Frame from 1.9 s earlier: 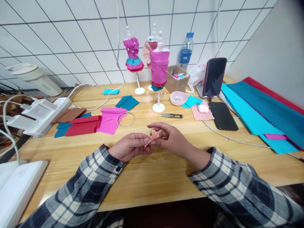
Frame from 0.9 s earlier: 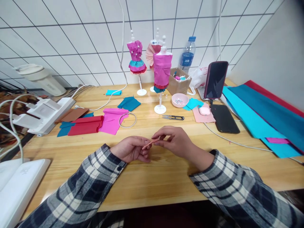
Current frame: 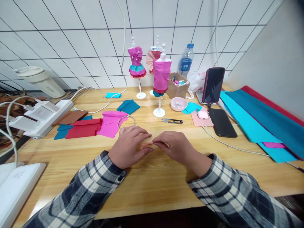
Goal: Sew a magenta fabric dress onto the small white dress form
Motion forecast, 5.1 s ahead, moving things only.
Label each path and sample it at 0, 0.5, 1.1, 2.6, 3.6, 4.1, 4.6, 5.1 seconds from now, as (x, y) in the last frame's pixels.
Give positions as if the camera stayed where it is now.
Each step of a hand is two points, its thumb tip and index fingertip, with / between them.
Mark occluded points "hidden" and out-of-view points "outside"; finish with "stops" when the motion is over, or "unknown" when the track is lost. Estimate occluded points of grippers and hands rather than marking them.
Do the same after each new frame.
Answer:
small peach pleated fabric piece: (154, 144) (153, 144) (149, 138) (148, 136) (149, 139) (152, 140) (154, 168) (153, 144)
black thread snips: (172, 121) (172, 121) (168, 124) (152, 139) (151, 140) (155, 137) (159, 150) (166, 136)
left hand: (153, 149)/(153, 138) (151, 146)/(154, 148) (151, 138)/(151, 143) (149, 138)/(148, 139) (150, 141)/(150, 144) (151, 144)/(154, 142) (156, 166)/(160, 170) (157, 149)/(153, 142)
right hand: (156, 143)/(153, 144) (156, 143)/(154, 143) (172, 127)/(169, 125) (152, 142)/(150, 145) (151, 142)/(151, 148) (156, 132)/(155, 141) (154, 157)/(153, 161) (153, 142)/(158, 142)

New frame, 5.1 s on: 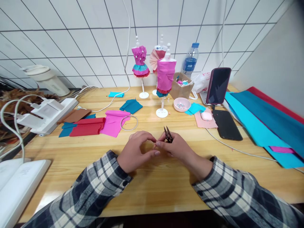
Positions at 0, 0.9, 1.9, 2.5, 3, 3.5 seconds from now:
small peach pleated fabric piece: (155, 145) (151, 137) (152, 137) (153, 139) stops
black thread snips: (169, 137) (155, 142) (156, 142) hidden hidden (170, 136)
left hand: (159, 150)/(155, 142) (154, 139)/(151, 140) (155, 139)/(151, 141) (155, 141)/(153, 143) (156, 142)/(154, 144) (156, 142)/(147, 137)
right hand: (155, 142)/(160, 143) (157, 140)/(157, 149) (158, 139)/(158, 149) (156, 139)/(158, 149) (155, 140)/(157, 151) (165, 138)/(163, 131)

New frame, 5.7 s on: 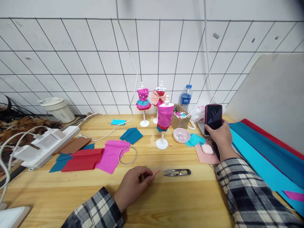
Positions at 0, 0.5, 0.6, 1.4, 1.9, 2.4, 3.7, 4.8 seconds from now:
small peach pleated fabric piece: (155, 173) (154, 171) (154, 170) (149, 166) (151, 169) (147, 164) (147, 173) (144, 171)
needle with thin pale thread: hidden hidden hidden hidden (185, 146) (171, 148) (155, 171) (151, 175)
left hand: (153, 176)/(152, 179) (152, 174)/(151, 178) (152, 174)/(151, 177) (150, 169)/(148, 173) (151, 172)/(148, 176) (147, 166)/(147, 169) (146, 172)/(145, 175) (143, 171)/(143, 174)

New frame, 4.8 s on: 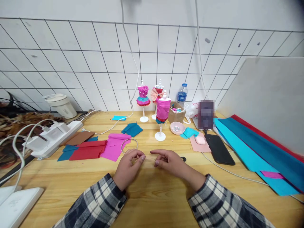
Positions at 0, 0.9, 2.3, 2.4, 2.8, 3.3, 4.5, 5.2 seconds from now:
small peach pleated fabric piece: (144, 156) (142, 155) (150, 161) (152, 161) (141, 157) (141, 157) (152, 162) (154, 163)
needle with thin pale thread: (151, 160) (152, 152) hidden hidden hidden (149, 168) hidden hidden
left hand: (144, 156)/(144, 159) (140, 154)/(140, 157) (152, 162)/(151, 170) (153, 163)/(153, 171) (139, 155)/(136, 151) (139, 158)/(137, 156) (152, 165)/(152, 165) (152, 166)/(151, 167)
right hand: (155, 162)/(149, 154) (162, 149)/(162, 148) (151, 159)/(149, 159) (152, 158)/(150, 159) (153, 161)/(150, 162) (151, 171)/(153, 169) (150, 167)/(154, 158) (151, 167)/(153, 165)

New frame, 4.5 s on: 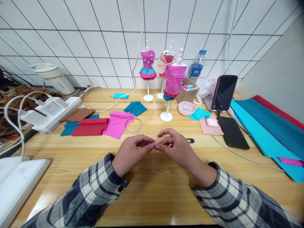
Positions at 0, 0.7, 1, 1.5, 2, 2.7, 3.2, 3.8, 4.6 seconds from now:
right hand: (154, 147)/(159, 138) (156, 147)/(158, 145) (155, 145)/(155, 140) (156, 144)/(158, 143) (156, 145)/(157, 143) (156, 146)/(158, 145) (157, 145)/(156, 144) (165, 136)/(161, 138) (159, 143)/(158, 142)

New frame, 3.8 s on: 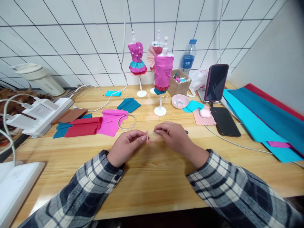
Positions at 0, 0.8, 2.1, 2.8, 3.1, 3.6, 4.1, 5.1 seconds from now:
small peach pleated fabric piece: (147, 137) (150, 138) (147, 144) (149, 143) (150, 144) (150, 144) (150, 144) (150, 140)
black thread snips: (187, 132) (187, 132) (163, 140) (156, 143) (156, 144) (155, 145) (154, 146) (177, 125)
left hand: (148, 137)/(148, 142) (151, 141)/(150, 141) (147, 142)/(148, 144) (148, 141)/(148, 144) (149, 142)/(149, 146) (150, 142)/(149, 145) (150, 142)/(149, 146) (150, 140)/(147, 133)
right hand: (157, 130)/(154, 133) (151, 137)/(151, 136) (161, 131)/(167, 144) (157, 137)/(163, 148) (156, 138)/(162, 149) (155, 139)/(160, 149) (155, 142)/(156, 147) (153, 139)/(152, 139)

